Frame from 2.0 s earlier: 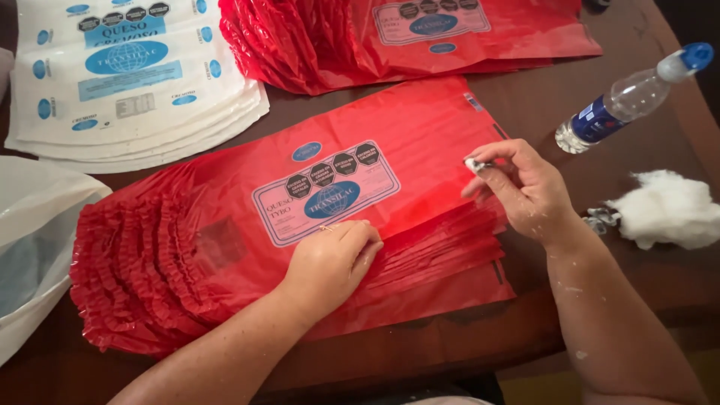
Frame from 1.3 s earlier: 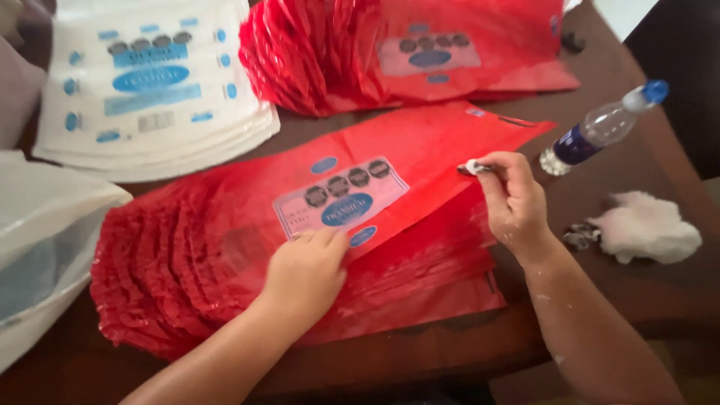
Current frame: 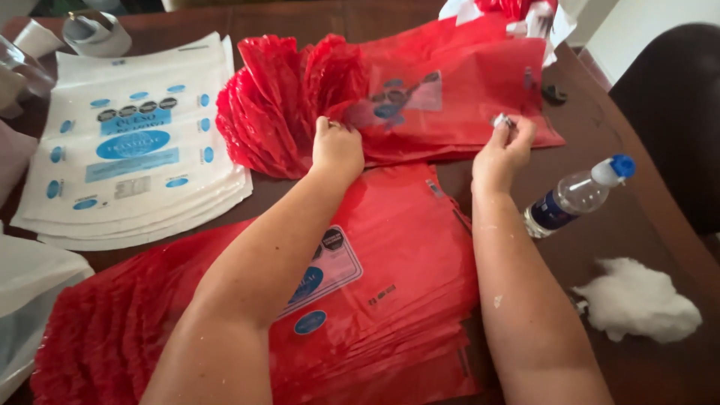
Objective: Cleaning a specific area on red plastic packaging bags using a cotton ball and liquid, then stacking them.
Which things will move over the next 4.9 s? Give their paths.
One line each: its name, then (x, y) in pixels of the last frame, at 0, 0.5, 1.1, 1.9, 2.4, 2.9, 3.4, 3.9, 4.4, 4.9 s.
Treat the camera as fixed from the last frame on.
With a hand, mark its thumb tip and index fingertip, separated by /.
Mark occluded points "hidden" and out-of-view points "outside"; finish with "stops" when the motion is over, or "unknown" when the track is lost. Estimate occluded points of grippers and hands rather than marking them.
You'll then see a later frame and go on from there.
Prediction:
small stained cotton ball: (501, 121) (448, 141) (457, 125) (364, 306) hidden hidden hidden hidden (428, 257) (454, 276)
red plastic cheese bag: (399, 99) (401, 106) (409, 117) stops
left hand: (352, 146)/(348, 134) (389, 136)/(386, 110) (361, 211)/(362, 203) (360, 381)/(369, 320) (358, 384)/(369, 321) (358, 386)/(371, 322) (358, 387)/(371, 322) (358, 387)/(372, 322) (357, 355)/(364, 314) (360, 365)/(366, 319)
right hand: (505, 122)/(511, 116) (450, 141)/(451, 138) (461, 127)/(460, 123) (368, 306)/(364, 297) (380, 299)/(375, 292) (409, 279)/(406, 276) (414, 271)/(410, 271) (391, 294)/(378, 284) (434, 258)/(428, 245) (454, 271)/(454, 280)

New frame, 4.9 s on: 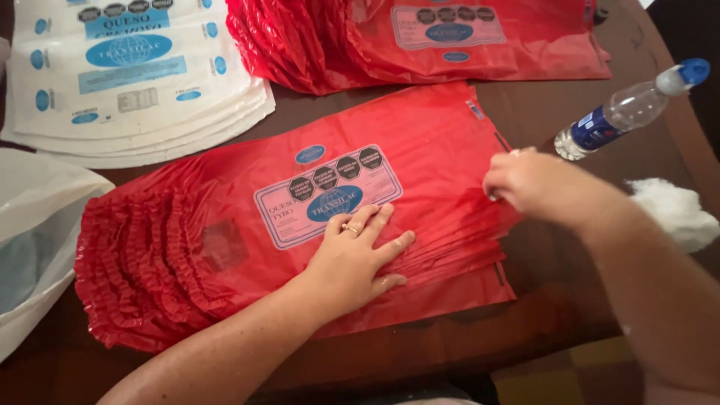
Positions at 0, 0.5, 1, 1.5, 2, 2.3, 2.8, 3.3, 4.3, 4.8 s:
small stained cotton ball: (493, 196) (480, 184) (476, 174) (461, 164) (584, 0) (560, 33) (542, 60) (507, 68) (456, 119) hidden
red plastic cheese bag: (328, 197) (328, 197) (329, 194) (332, 191) (422, 113) outside (444, 16) (445, 19) (439, 22) (439, 22)
left hand: (403, 279)/(410, 236) (406, 276)/(408, 233) (384, 241)/(380, 239) (384, 248)/(375, 218) (308, 159)/(306, 146) (363, 36)/(375, 24) (387, 61)/(389, 61) (432, 58)/(428, 34) (411, 287)/(420, 239) (409, 291)/(418, 241)
right hand: (495, 191)/(492, 200) (484, 181)/(482, 181) (486, 170)/(478, 164) (471, 162)/(460, 156) outside outside (546, 53)/(551, 47) (513, 71)/(510, 66) (448, 129)/(446, 106) (409, 227)/(403, 226)

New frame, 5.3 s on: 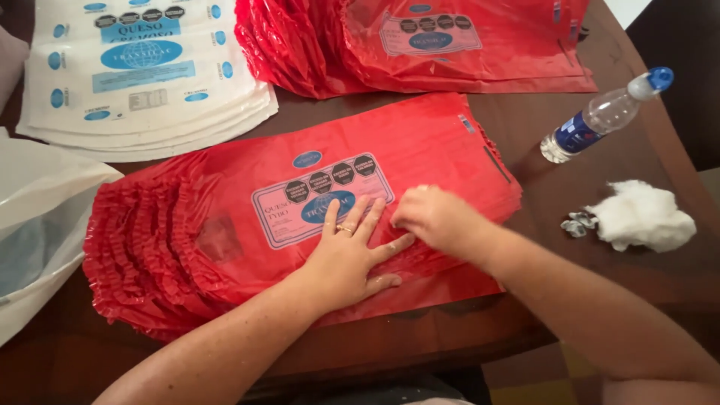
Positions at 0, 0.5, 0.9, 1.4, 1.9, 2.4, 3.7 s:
small stained cotton ball: hidden hidden hidden (430, 191) (420, 187) (470, 155) (419, 205)
left hand: (399, 284)/(410, 239) (399, 284)/(409, 238) (398, 283)/(409, 237) (399, 284)/(410, 235) (386, 262)/(382, 241) (374, 251)/(369, 251) (396, 283)/(406, 238)
right hand: (398, 222)/(396, 224) (401, 215)/(400, 217) (404, 209)/(404, 210) (432, 189)/(430, 177) (428, 197)/(424, 173) (474, 160)/(479, 145) (425, 201)/(416, 203)

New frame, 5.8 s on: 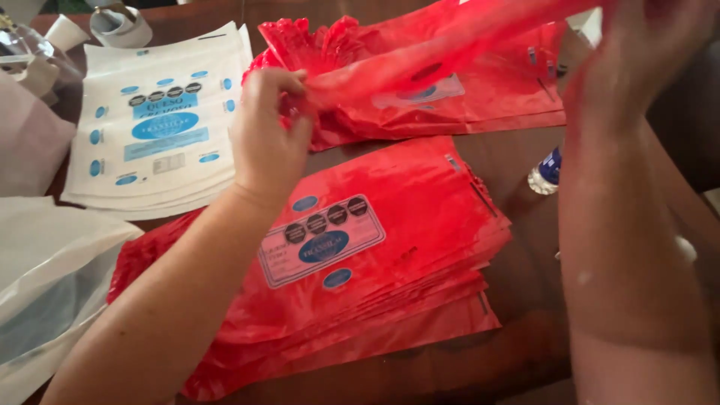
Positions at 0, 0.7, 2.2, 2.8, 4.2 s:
small stained cotton ball: hidden (476, 120) (413, 247) hidden hidden
red plastic cheese bag: (422, 65) (415, 88) (397, 95) stops
left hand: (301, 119)/(303, 99) (396, 131)/(383, 109) (404, 285)/(416, 234) (401, 290)/(419, 231) (403, 291)/(415, 227)

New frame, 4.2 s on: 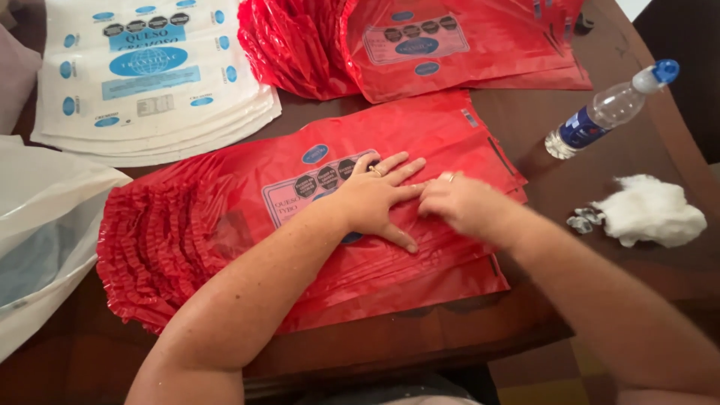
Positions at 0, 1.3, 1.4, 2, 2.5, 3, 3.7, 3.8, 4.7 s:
small stained cotton ball: hidden (452, 149) (446, 159) (425, 198) (437, 194) (448, 191) (462, 159) (448, 171) (471, 170)
left hand: (418, 255)/(430, 189) (394, 276)/(394, 220) (394, 277)/(394, 217) (396, 289)/(400, 229) (397, 290)/(400, 229) (398, 287)/(401, 229) (376, 238)/(371, 234) (376, 237)/(372, 234) (376, 233)/(367, 230)
right hand: (435, 209)/(421, 211) (455, 156)/(457, 138) (447, 164)/(448, 147) (428, 196)/(425, 198) (432, 197)/(430, 195) (448, 191)/(447, 190) (469, 160)/(462, 150) (455, 174)/(447, 166) (481, 166)/(474, 162)

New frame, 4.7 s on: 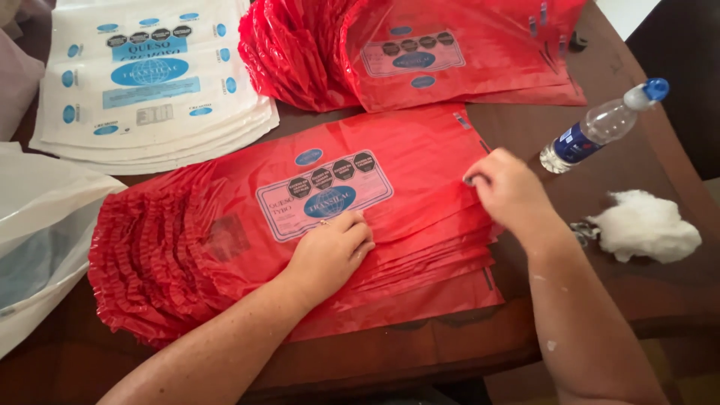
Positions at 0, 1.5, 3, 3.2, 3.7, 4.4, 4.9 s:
small stained cotton ball: (468, 181) outside (482, 86) (487, 83) (457, 68) hidden hidden
red plastic cheese bag: (325, 196) (487, 3) (423, 39) (434, 41) (436, 52) stops
left hand: (371, 242)/(363, 240) (387, 87)/(381, 91) (384, 66)/(359, 36) (382, 60)/(388, 56) (376, 297)/(382, 251) (381, 320)/(390, 261) (382, 323)/(392, 261)
right hand: (477, 177)/(470, 173) outside (488, 89)/(483, 82) (492, 86)/(485, 80) (457, 78)/(457, 69) (407, 242)/(400, 237) (403, 239)/(402, 237)

